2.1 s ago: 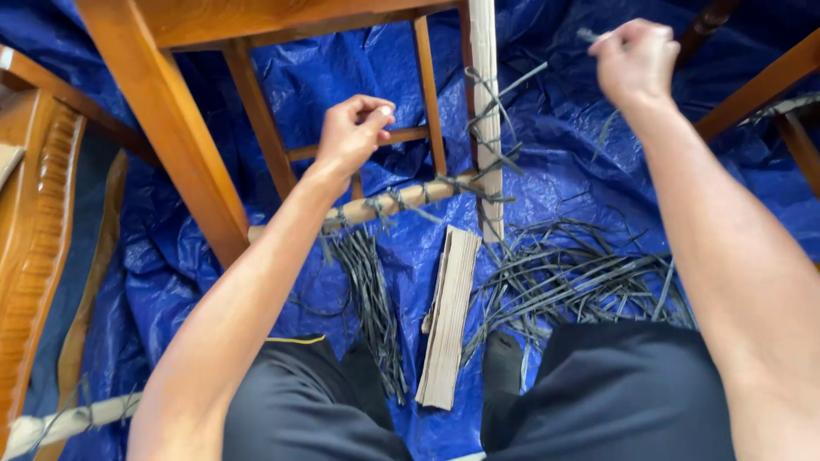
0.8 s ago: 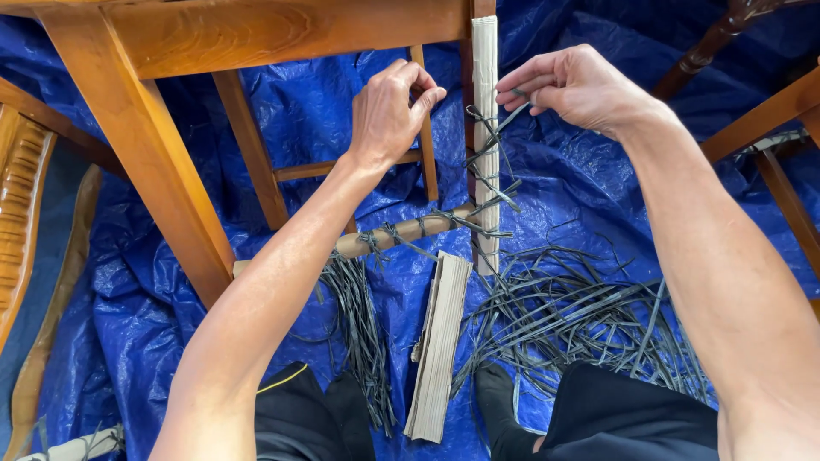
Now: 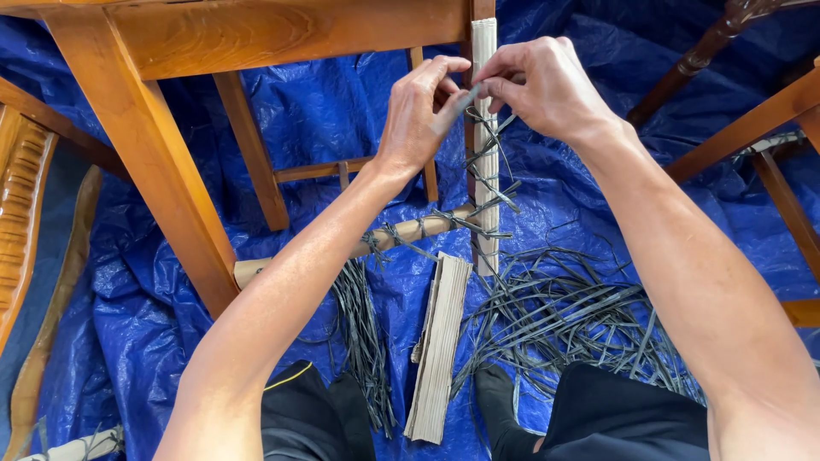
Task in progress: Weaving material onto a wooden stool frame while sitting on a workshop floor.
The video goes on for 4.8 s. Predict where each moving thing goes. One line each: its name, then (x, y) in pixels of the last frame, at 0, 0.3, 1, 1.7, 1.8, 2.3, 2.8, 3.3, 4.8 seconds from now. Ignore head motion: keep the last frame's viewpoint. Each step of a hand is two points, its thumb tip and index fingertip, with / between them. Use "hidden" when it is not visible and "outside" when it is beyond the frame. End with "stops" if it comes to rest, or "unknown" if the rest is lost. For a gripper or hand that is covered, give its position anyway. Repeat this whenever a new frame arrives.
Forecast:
grey plastic tying strip: (471, 95) (461, 86) (457, 72) (467, 81) (469, 72) (481, 79) (472, 91) (479, 89) (483, 86)
left hand: (470, 93)/(468, 68) (484, 92)/(490, 74) (455, 76)/(450, 59) (465, 91)/(458, 66) (468, 78)/(460, 56) (483, 67)/(475, 37) (471, 98)/(470, 85) (475, 62)/(474, 103) (430, 71)/(436, 79)
right hand: (487, 82)/(480, 74) (473, 89)/(479, 86) (481, 79)/(484, 74) (474, 85)/(474, 75) (475, 85)/(472, 74) (475, 84)/(477, 79) (474, 93)/(482, 92) (479, 88)/(484, 85) (520, 69)/(520, 82)

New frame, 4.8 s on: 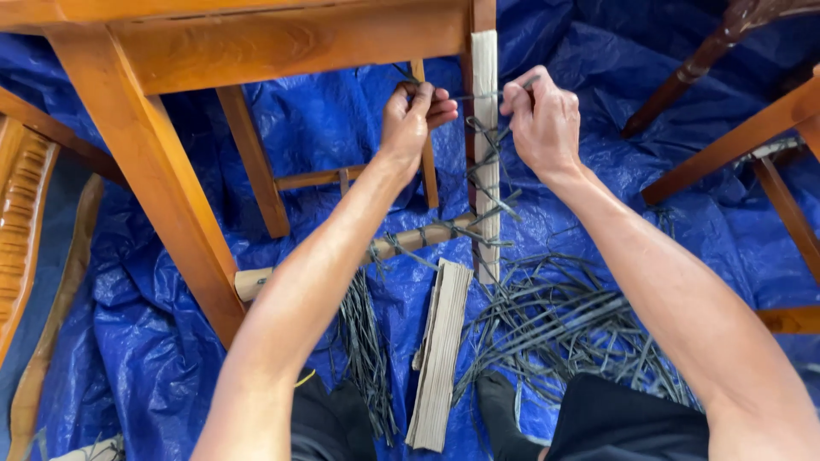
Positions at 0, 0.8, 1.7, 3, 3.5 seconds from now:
grey plastic tying strip: (478, 96) (470, 72) (487, 89) stops
left hand: (426, 82)/(432, 89) (478, 68)/(463, 77) (477, 100)/(473, 87) (475, 98)/(471, 96) (482, 106)/(468, 105)
right hand: (514, 79)/(514, 92) (478, 91)/(476, 83) (483, 69)/(490, 68) (485, 93)/(486, 94) (474, 87)/(486, 82)

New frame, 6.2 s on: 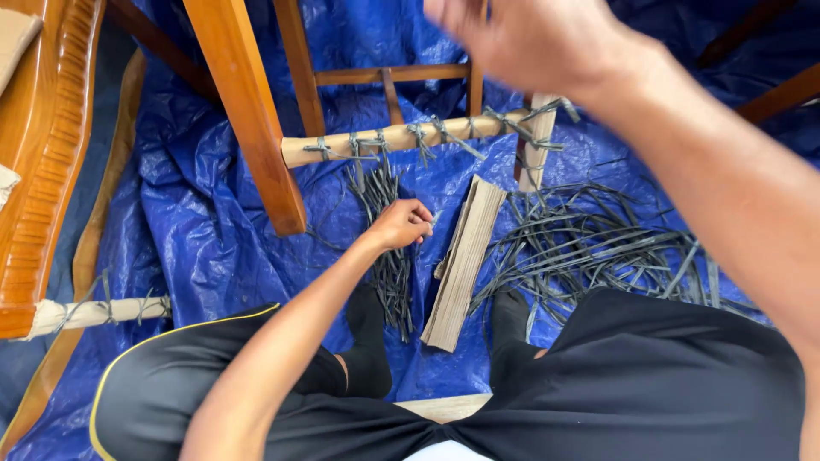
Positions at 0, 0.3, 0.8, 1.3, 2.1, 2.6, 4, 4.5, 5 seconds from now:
grey plastic tying strip: (432, 222) (482, 202) (475, 178) (642, 2) (616, 43) outside outside outside outside
left hand: (427, 224)/(425, 222) (458, 213)/(465, 208) (480, 166)/(476, 162) (443, 98)/(443, 101) (546, 29)/outside outside/(524, 2) outside outside outside

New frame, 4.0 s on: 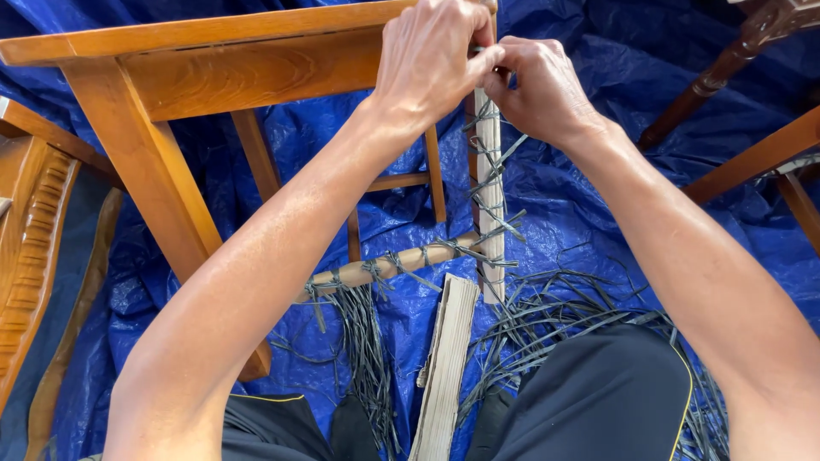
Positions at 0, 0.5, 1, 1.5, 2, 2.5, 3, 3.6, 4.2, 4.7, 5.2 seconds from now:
grey plastic tying strip: (495, 69) (484, 87) (496, 77) (498, 61) (521, 51) (510, 53) (494, 46) (516, 56) (511, 60) (506, 87) (536, 81)
left hand: (503, 52)/(481, 50) (479, 54)/(487, 57) (480, 57)/(483, 83) (440, 64)/(454, 69) (462, 63)/(459, 74) (469, 72)/(461, 80) (484, 42)/(474, 46) (498, 60)/(512, 12) (497, 45)/(504, 39) (483, 50)/(487, 36) (379, 232)/(388, 214)
right hand: (483, 69)/(486, 66) (499, 70)/(492, 61) (496, 76)/(495, 75) (532, 58)/(535, 56) (520, 57)/(514, 58) (524, 40)/(518, 45) (498, 48)/(502, 50) (504, 63)/(503, 59) (508, 59)/(519, 50) (522, 93)/(527, 90) (538, 237)/(547, 229)

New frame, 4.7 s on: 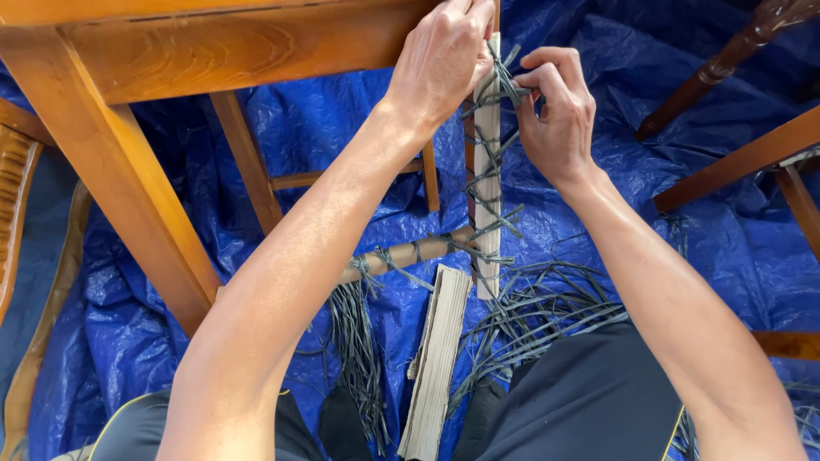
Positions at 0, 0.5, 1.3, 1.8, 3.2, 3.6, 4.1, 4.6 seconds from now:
grey plastic tying strip: (502, 74) (534, 67) hidden hidden hidden hidden hidden hidden
left hand: (479, 37)/(483, 22) (371, 224)/(381, 206) outside/(174, 453) outside outside outside outside (238, 428)/(229, 421)
right hand: (518, 83)/(523, 79) (532, 231)/(541, 223) (504, 292)/(513, 283) (426, 407)/(434, 387) outside/(623, 451) (585, 354)/(590, 359) (538, 239)/(554, 237) (538, 235)/(541, 228)

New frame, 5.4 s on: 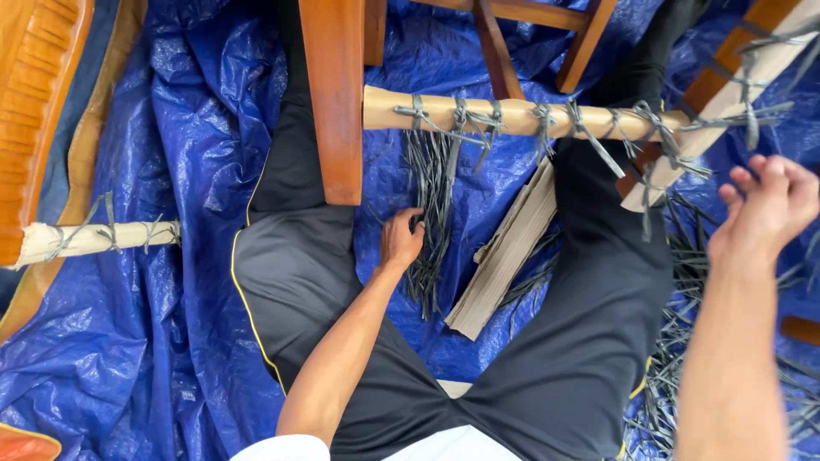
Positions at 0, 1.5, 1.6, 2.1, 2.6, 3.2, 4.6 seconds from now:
bundle of short grey strips: (430, 215) (446, 226) (446, 229) (418, 243) (430, 245) (432, 243) (434, 259)
loose folded cardboard strip: (507, 250) (502, 256) (503, 257) (495, 257) (491, 257) (496, 253) (506, 262)
left hand: (422, 222)/(421, 208) (466, 253)/(455, 249) (461, 255)/(454, 252) (425, 265)/(422, 263) (441, 271)/(428, 263) (448, 274)/(419, 264) (443, 271)/(447, 266)
right hand: (767, 163)/(773, 163) (497, 257)/(512, 254) (497, 257)/(513, 254) (494, 267)/(517, 261) (489, 274)/(505, 265) (485, 275)/(502, 266) (450, 285)/(447, 275)

